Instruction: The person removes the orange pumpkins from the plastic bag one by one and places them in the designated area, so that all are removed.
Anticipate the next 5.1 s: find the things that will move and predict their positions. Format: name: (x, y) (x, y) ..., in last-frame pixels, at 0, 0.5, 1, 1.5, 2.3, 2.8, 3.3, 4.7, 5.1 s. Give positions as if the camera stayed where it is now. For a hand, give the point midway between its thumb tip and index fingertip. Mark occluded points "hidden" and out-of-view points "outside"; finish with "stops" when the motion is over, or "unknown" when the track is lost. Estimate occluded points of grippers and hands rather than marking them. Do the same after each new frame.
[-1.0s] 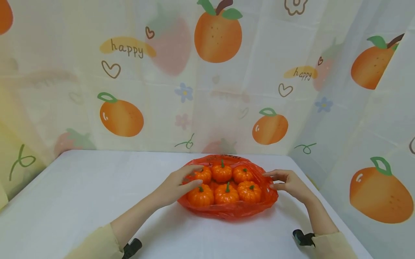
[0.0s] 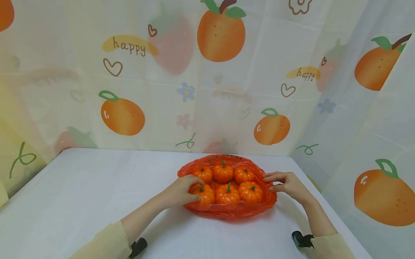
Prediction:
small orange pumpkin: (202, 195) (202, 195) (202, 195) (202, 195) (202, 187) (195, 174) (176, 165) (154, 165) (151, 168)
left hand: (198, 192) (199, 191) (198, 192) (198, 192) (198, 184) (188, 172) (171, 164) (149, 164) (147, 166)

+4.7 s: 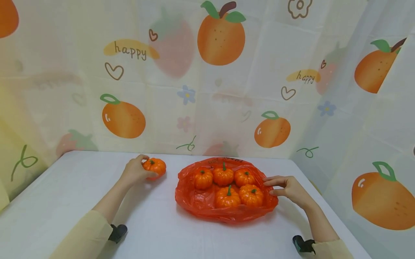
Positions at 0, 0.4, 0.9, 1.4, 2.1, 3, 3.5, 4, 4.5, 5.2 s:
left hand: (149, 167) (147, 169) (146, 169) (146, 169) (144, 162) (171, 157) (201, 173) (213, 185) (220, 191) (224, 194)

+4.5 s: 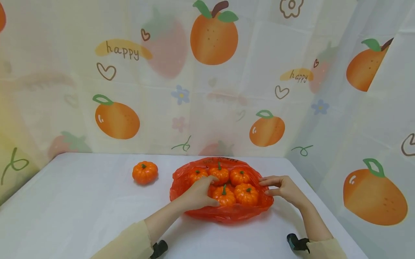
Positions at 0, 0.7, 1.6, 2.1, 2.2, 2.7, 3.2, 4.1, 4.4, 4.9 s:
small orange pumpkin with long stem: (224, 197) (224, 197) (224, 197) (224, 197) (224, 196) (224, 197) (223, 196) (209, 181) (197, 175) (174, 161)
left hand: (215, 190) (219, 193) (219, 195) (219, 197) (218, 197) (218, 197) (218, 195) (204, 180) (193, 172) (167, 160)

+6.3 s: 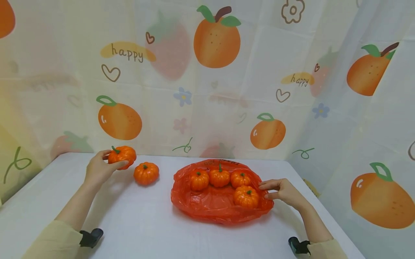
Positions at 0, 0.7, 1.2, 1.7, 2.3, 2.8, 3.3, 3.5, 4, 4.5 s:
small orange pumpkin with long stem: (122, 157) (117, 165) (116, 170) stops
left hand: (116, 155) (110, 163) (108, 169) (109, 170) (109, 169) (111, 165) (132, 154) (146, 151) (174, 158) (201, 169)

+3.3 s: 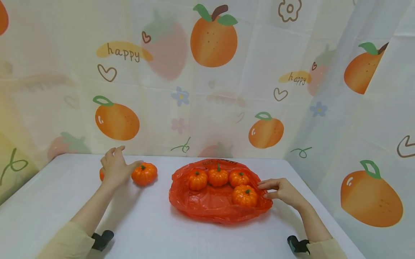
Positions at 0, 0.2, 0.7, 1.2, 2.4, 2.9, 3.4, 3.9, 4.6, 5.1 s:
left hand: (130, 154) (144, 152) (172, 158) (199, 169) (234, 185) (238, 188) (239, 191) (239, 192) (236, 191) (233, 186)

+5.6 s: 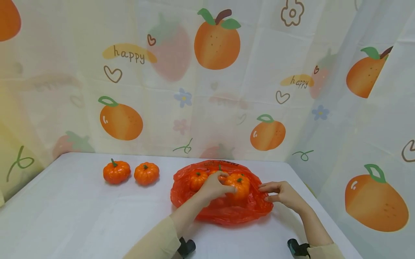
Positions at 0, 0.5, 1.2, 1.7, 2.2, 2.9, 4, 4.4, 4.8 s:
small orange pumpkin: (237, 186) (232, 177) (218, 167) (202, 160) (182, 153) (152, 146) (105, 142) (96, 148) (88, 154)
left hand: (229, 182) (222, 174) (209, 163) (193, 158) (173, 151) (144, 144) (98, 142) (87, 146) (81, 153)

